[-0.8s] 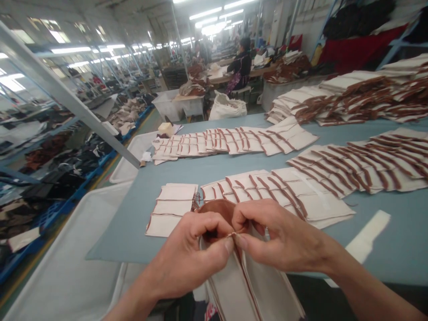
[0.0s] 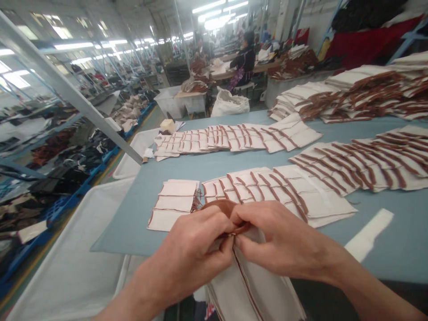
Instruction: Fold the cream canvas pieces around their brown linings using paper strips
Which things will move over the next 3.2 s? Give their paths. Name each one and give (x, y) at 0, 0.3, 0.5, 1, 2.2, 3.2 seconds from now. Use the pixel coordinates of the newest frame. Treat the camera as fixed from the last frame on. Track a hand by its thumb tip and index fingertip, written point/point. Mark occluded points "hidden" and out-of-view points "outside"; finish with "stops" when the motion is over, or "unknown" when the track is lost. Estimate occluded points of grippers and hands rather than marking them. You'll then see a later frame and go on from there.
cream canvas piece with brown lining: (244, 275) (243, 272) (244, 272) (239, 272) (227, 270) (238, 260)
left hand: (221, 233)/(229, 245) (226, 237)/(236, 231) (228, 246)/(235, 231) (223, 232)/(225, 251) (220, 265)/(214, 259) (236, 238)/(231, 246)
right hand: (243, 236)/(245, 241) (239, 232)/(244, 237) (235, 233)/(240, 237) (237, 237)/(240, 246) (217, 248)/(236, 249) (237, 233)/(244, 240)

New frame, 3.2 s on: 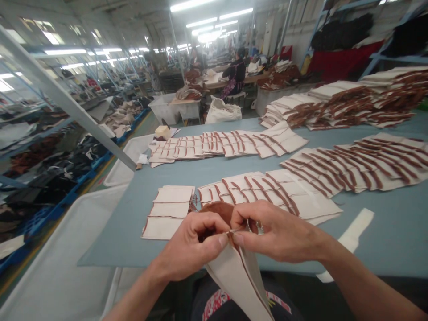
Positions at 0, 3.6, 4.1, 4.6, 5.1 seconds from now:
cream canvas piece with brown lining: (235, 260) (261, 212) (233, 226) (206, 232) (206, 221)
white paper strip: (348, 241) (300, 188) (234, 209) (210, 218) (206, 204)
left hand: (234, 239)/(229, 248) (253, 202)/(249, 205) (234, 204)/(228, 214) (205, 207)/(202, 225) (206, 199)/(209, 216)
right hand: (234, 236)/(241, 241) (303, 172)/(291, 190) (233, 200)/(231, 215) (208, 208)/(216, 223) (211, 207)/(206, 204)

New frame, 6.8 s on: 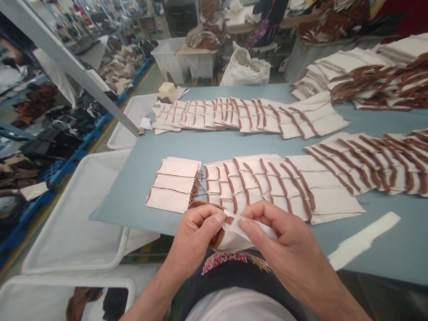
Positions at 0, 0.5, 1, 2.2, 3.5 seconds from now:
cream canvas piece with brown lining: (229, 235) (226, 234) (227, 223) (213, 227) (242, 268)
white paper strip: (246, 228) (241, 225) (243, 217) (221, 207) (248, 279)
left hand: (226, 214)/(229, 230) (224, 214)/(225, 232) (231, 213)/(232, 221) (211, 201)/(209, 204) (218, 235)/(235, 242)
right hand: (241, 217)/(239, 228) (236, 216)/(235, 226) (238, 210)/(237, 217) (217, 208)/(215, 202) (240, 235)/(251, 248)

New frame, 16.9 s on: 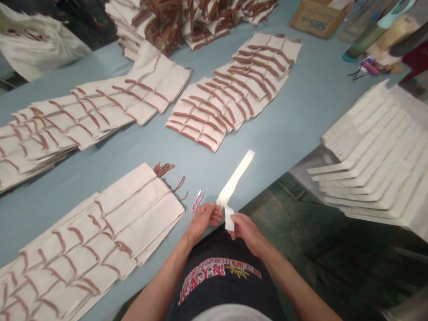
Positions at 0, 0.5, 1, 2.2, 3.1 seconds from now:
white paper strip: (225, 200) (228, 197) (246, 177) (257, 136) (143, 252)
left hand: (217, 204)/(221, 209) (223, 201)/(224, 201) (227, 194)/(224, 193) (228, 180)/(227, 185) (74, 255)/(62, 270)
right hand: (227, 214)/(228, 225) (231, 213)/(230, 221) (260, 174)/(259, 182) (266, 133)/(272, 148) outside

